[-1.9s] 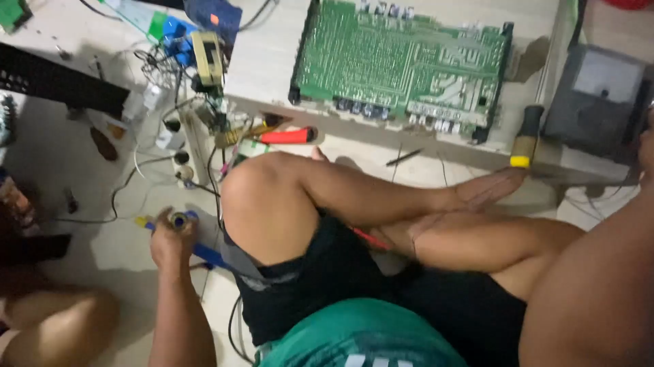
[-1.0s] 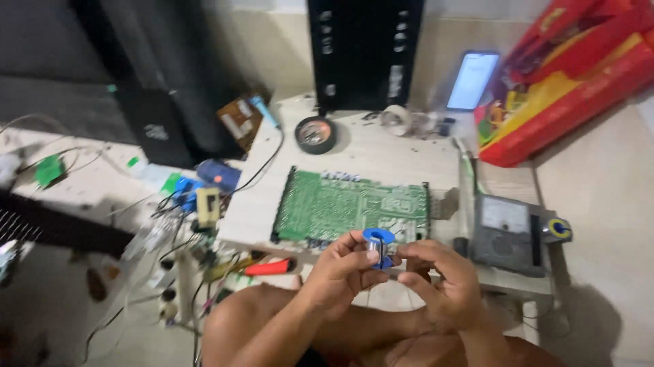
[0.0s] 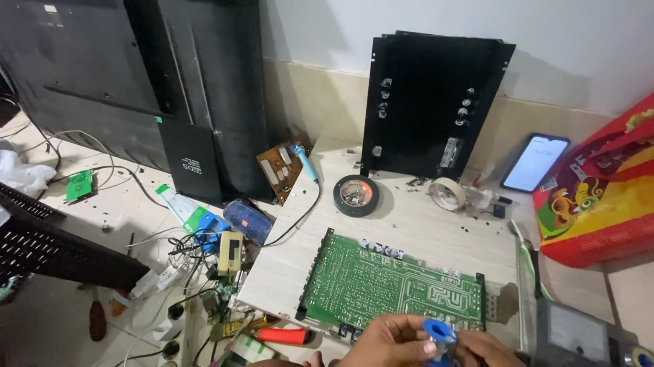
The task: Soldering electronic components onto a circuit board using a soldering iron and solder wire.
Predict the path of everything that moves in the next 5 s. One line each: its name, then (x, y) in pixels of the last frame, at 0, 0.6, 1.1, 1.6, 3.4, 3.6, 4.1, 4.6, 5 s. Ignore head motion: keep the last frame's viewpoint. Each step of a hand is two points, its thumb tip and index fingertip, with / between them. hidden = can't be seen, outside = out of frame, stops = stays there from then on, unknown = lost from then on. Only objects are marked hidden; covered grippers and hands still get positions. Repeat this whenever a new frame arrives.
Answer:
blue solder wire spool: (439, 341) (438, 338) (429, 337) (304, 255) (319, 313) (283, 294) (306, 285) (301, 290) (360, 361)
light blue soldering iron: (304, 159) (304, 159) (304, 159) (304, 159) hidden outside outside outside outside
left hand: (435, 345)/(443, 329) (443, 354)/(435, 336) (442, 359)/(427, 321) (321, 254)/(309, 242) (339, 313)/(323, 293) (305, 293)/(289, 282) (324, 286)/(311, 274) (325, 293)/(308, 282) (383, 358)/(362, 340)
right hand: (457, 346)/(446, 335) (457, 357)/(454, 344) (460, 358)/(457, 349) unknown

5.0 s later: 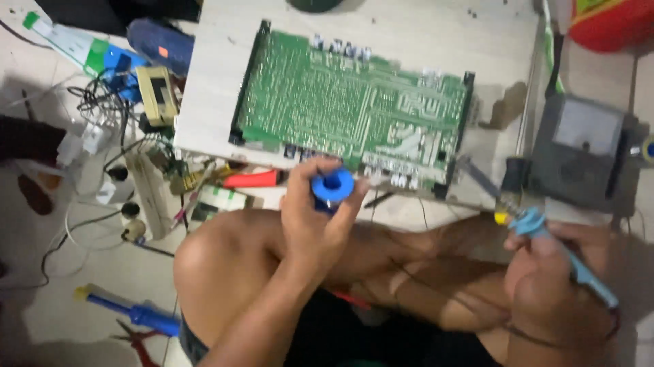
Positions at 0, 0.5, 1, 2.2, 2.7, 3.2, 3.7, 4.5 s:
light blue soldering iron: (532, 224) (492, 223) (474, 227) (459, 227) (459, 230) stops
left hand: (362, 182)/(334, 165) (363, 187)/(338, 172) (367, 187)/(344, 176) (367, 184)/(346, 172) (369, 185)/(348, 172) (364, 182)/(339, 170) stops
right hand: (547, 241)/(556, 230) (501, 230)/(510, 219) (481, 240)/(487, 217) (465, 243)/(466, 219) (467, 251)/(468, 220) (467, 247)/(467, 223) (468, 250)/(469, 220) (468, 259)/(468, 225)

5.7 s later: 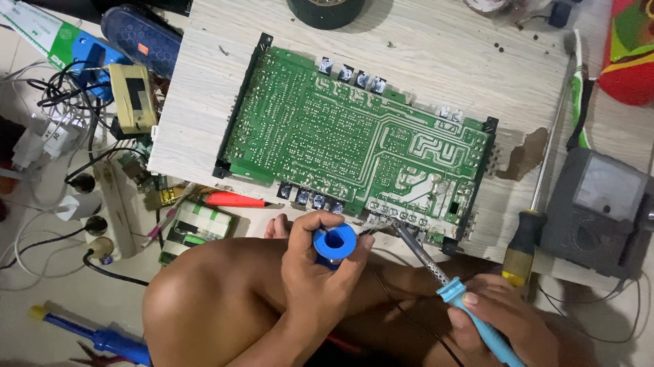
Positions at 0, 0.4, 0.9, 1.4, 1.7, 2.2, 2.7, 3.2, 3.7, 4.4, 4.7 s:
light blue soldering iron: (454, 293) (454, 293) (455, 292) (451, 292) (451, 290) (448, 289) (446, 289) (453, 293) (461, 295) (468, 299) (472, 302)
right hand: (456, 308)/(464, 292) (458, 312)/(466, 287) (458, 318)/(464, 285) (456, 317)/(465, 285) (455, 312)/(463, 288) (455, 308)/(458, 286) (451, 313)/(457, 284) (459, 309)/(464, 291) (466, 321)/(473, 290) (473, 319)/(479, 295) (477, 316)/(484, 299)

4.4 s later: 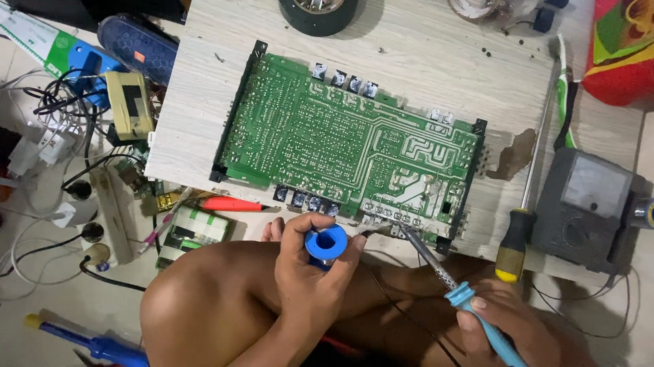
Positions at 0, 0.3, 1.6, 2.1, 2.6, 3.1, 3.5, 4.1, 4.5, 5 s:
blue solder wire spool: (325, 244) (326, 244) (349, 250) (350, 250) (350, 249) (352, 249) (351, 249) (277, 278) (300, 278) (336, 251)
light blue soldering iron: (462, 297) (465, 299) (462, 299) (463, 298) (470, 300) (475, 303) (479, 309) (434, 335) (501, 328) (516, 285)
left hand: (358, 242)/(331, 227) (360, 242)/(331, 226) (379, 250)/(357, 233) (382, 249)/(358, 231) (382, 250)/(359, 233) (383, 250)/(359, 232) (383, 251)/(358, 231) (318, 265)/(284, 254) (335, 278)/(303, 256) (370, 253)/(343, 232)
right hand: (467, 316)/(473, 292) (471, 312)/(477, 295) (469, 316)/(473, 297) (468, 311)/(475, 292) (473, 314)/(482, 300) (479, 316)/(485, 304) (484, 323)/(493, 308) (459, 364)/(455, 355) (516, 348)/(496, 339) (530, 296)/(540, 288)

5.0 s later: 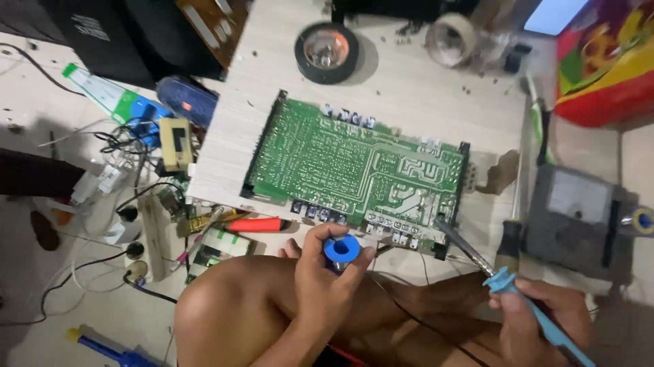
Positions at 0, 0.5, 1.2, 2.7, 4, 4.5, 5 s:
light blue soldering iron: (502, 282) (470, 284) (453, 270) (461, 273) (450, 275) stops
right hand: (513, 290)/(524, 285) (480, 292)/(468, 266) (463, 283)/(461, 267) (471, 286)/(471, 270) (459, 290)/(459, 272) stops

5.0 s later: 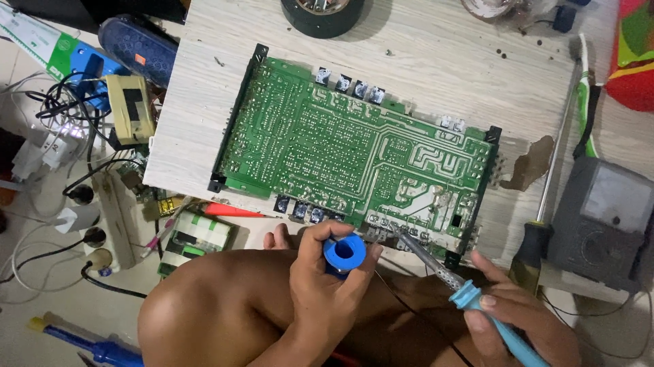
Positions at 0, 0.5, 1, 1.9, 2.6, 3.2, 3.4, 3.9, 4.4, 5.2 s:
blue solder wire spool: (343, 254) (342, 255) (341, 255) (310, 258) (341, 258) (338, 263) (337, 264) (343, 264) (346, 263) (347, 261)
light blue soldering iron: (467, 297) (482, 302) (481, 305) (492, 332) (501, 311) (485, 306) (480, 306) (472, 310) (471, 313) (467, 306)
left hand: (375, 252)/(349, 235) (374, 252)/(348, 235) (373, 253)/(346, 236) (344, 256)/(313, 235) (367, 256)/(335, 234) (366, 258)/(334, 236) (367, 260)/(335, 238) (369, 261)/(339, 238) (371, 259)/(343, 238) (372, 257)/(344, 235)
right hand: (478, 318)/(481, 297) (510, 313)/(501, 303) (502, 332)/(500, 299) (508, 332)/(486, 309) (512, 326)/(526, 313) (494, 324)/(504, 303) (486, 333)/(500, 303) (480, 332)/(487, 299) (487, 326)/(491, 325) (473, 328)/(481, 299)

